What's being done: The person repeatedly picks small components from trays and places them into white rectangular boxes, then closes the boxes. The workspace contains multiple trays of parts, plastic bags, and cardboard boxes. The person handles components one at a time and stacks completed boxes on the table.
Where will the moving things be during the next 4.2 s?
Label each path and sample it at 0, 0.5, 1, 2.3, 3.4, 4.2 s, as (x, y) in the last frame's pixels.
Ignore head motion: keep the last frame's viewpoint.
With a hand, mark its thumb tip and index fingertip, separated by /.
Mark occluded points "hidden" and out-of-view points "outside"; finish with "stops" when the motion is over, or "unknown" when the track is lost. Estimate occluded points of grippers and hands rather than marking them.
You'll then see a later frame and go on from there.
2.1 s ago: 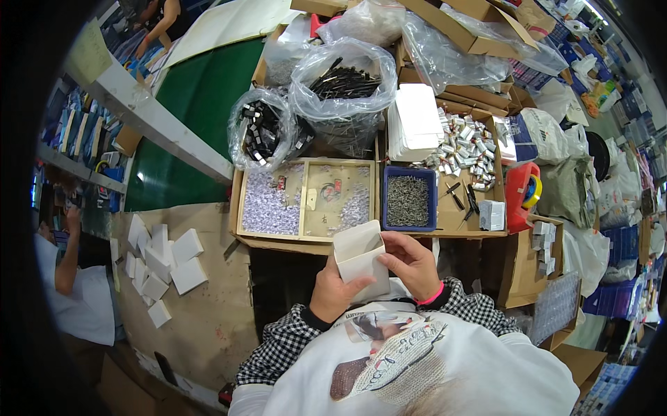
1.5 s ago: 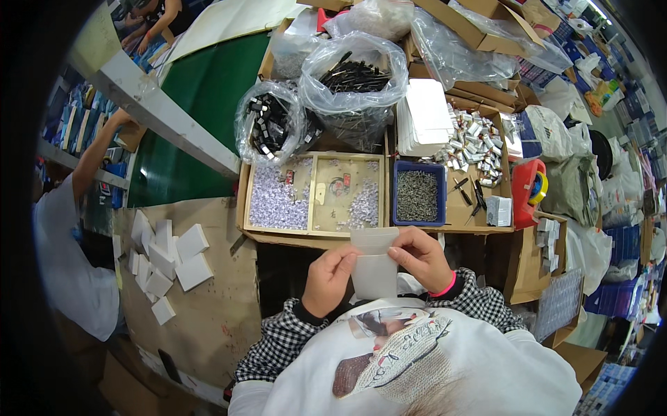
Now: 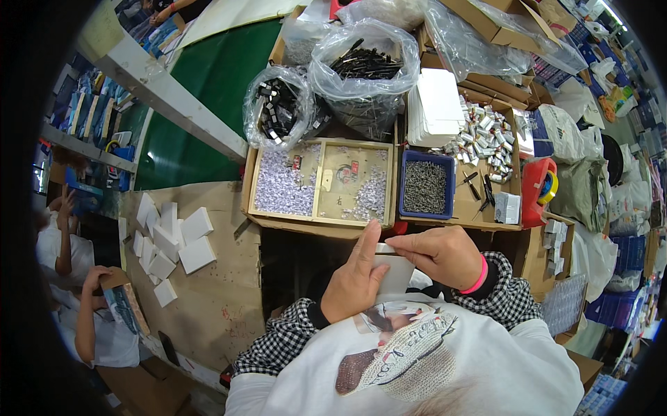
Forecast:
white cardboard box: (392, 270) (384, 268) (386, 264) (425, 257) (456, 254) (433, 240)
left hand: (384, 269)/(374, 223) (376, 270)/(380, 245) (379, 266)/(377, 241) (396, 250)/(399, 241) (419, 246)/(423, 236) (400, 235)/(401, 216)
right hand: (405, 254)/(394, 243) (406, 265)/(398, 243) (401, 264)/(393, 245) (494, 218)/(492, 213) (541, 228)/(536, 227) (509, 233)/(507, 231)

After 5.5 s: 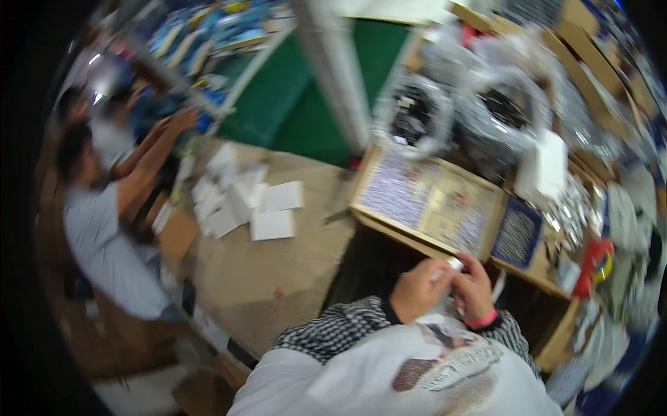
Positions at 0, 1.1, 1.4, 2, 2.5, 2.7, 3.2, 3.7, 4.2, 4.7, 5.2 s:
white cardboard box: (448, 277) (283, 199) stops
white cardboard box: hidden hidden (539, 160) (540, 163) (552, 159) (552, 167) (485, 236) (494, 244) (488, 231) (482, 266) (476, 274)
left hand: (448, 275)/(446, 265) (280, 203)/(275, 196) (406, 221)/(401, 208) (464, 236)/(462, 226) (466, 234)/(464, 224) (477, 231)/(480, 222) (499, 285)/(504, 215) (474, 267)/(484, 213) (486, 263)/(466, 211) (479, 267)/(479, 252) (470, 278)/(475, 248)
right hand: (451, 273)/(456, 258) (516, 216)/(515, 213) (553, 173)/(553, 182) (556, 183)/(551, 189) (571, 177)/(565, 180) (569, 187)/(560, 191) (507, 244)/(498, 241) (512, 248)/(508, 220) (488, 263)/(486, 242) (499, 263)/(498, 240) (495, 276)/(500, 257)

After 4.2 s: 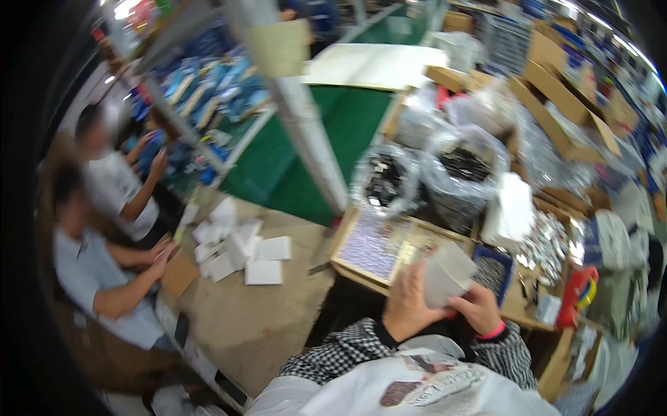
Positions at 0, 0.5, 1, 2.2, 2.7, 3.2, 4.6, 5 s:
white cardboard box: (446, 275) (446, 307) (441, 314) (437, 328) (442, 329) (442, 319) (433, 320) (428, 323)
left hand: (447, 303)/(423, 258) (442, 308)/(443, 295) (433, 317)/(437, 291) (437, 309)/(441, 304) (445, 311)/(443, 301) (453, 337)/(428, 282) (437, 315)/(426, 288) (424, 320)/(423, 299)
right hand: (448, 303)/(446, 285) (463, 303)/(462, 283) (461, 315)/(465, 298) (464, 314)/(460, 307) (454, 315)/(448, 301) (448, 310)/(443, 297) (444, 308)/(442, 292) (446, 315)/(445, 301)

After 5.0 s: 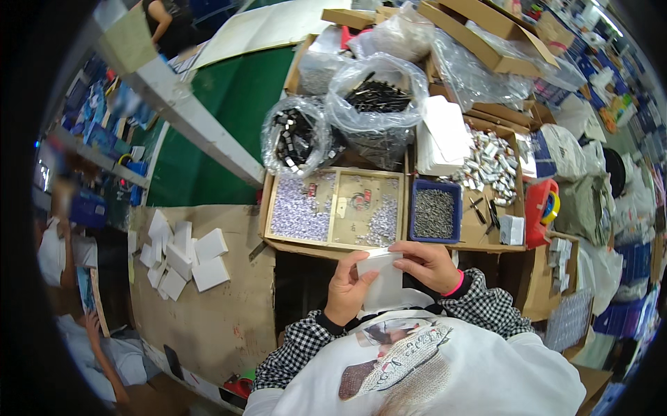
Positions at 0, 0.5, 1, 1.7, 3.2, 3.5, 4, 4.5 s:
white cardboard box: (381, 279) (396, 279) (416, 269) (429, 266) (390, 269) (388, 272) (392, 279) (402, 270)
left hand: (376, 277)/(366, 254) (384, 265)/(383, 252) (405, 251)/(408, 241) (422, 250)/(425, 240) (385, 272)/(382, 249) (385, 274)/(386, 246) (384, 276)/(387, 258) (394, 290)/(405, 237)
right hand: (398, 266)/(392, 250) (420, 259)/(414, 249) (547, 238)/(542, 238) (544, 248)/(538, 247) (410, 254)/(412, 238) (405, 257)/(407, 242) (393, 273)/(392, 264) (405, 272)/(403, 252)

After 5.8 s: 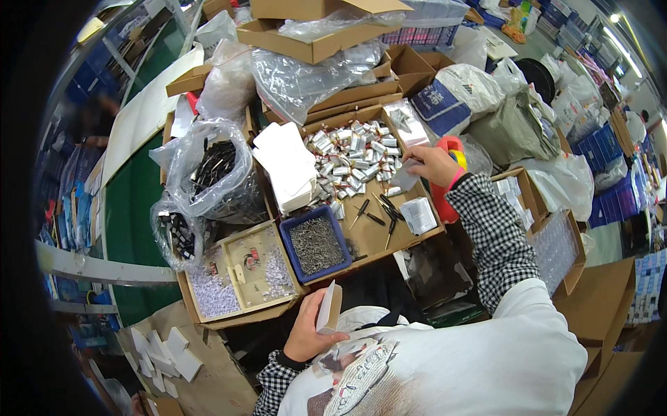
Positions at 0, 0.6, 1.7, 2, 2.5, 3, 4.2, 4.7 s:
white cardboard box: (329, 309) (315, 320) (272, 314) (279, 330) (269, 338) (273, 328) (295, 320) (303, 317)
small clear plastic packet: (404, 177) (375, 160) (308, 258) (259, 304) hidden hidden hidden hidden
left hand: (351, 339)/(328, 291) (338, 344)/(308, 305) (262, 337)/(293, 301) (268, 358)/(302, 314) (257, 358)/(298, 322) (261, 355)/(295, 311) (294, 348)/(312, 301) (318, 352)/(310, 298)
right hand: (410, 173)/(404, 160) (371, 146)/(371, 146) (315, 243)/(303, 236) (261, 298)/(253, 287) (267, 339)/(239, 332) (368, 221)/(367, 216) (366, 238)/(362, 229) (361, 200)/(364, 198)

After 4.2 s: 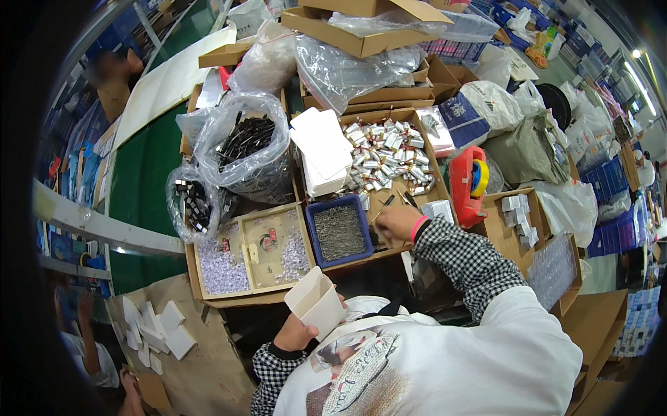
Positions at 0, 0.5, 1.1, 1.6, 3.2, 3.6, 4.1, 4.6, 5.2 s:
white cardboard box: (316, 303) (322, 301) (314, 296) (299, 319) (269, 317) (264, 318) (267, 309) (264, 317) (251, 334)
left hand: (316, 330)/(332, 286) (335, 338)/(329, 283) (342, 329)/(312, 272) (329, 346)/(293, 285) (288, 343)/(273, 297) (281, 337)/(269, 303) (284, 328)/(273, 300) (283, 333)/(267, 303) (265, 349)/(253, 321)
right hand: (385, 232)/(381, 224) (387, 195)/(389, 193) (314, 291)/(309, 282) (295, 333)/(284, 324) (326, 253)/(326, 247) (343, 236)/(344, 231) (336, 229)/(343, 223) (248, 324)/(243, 317) (241, 243)/(239, 240)

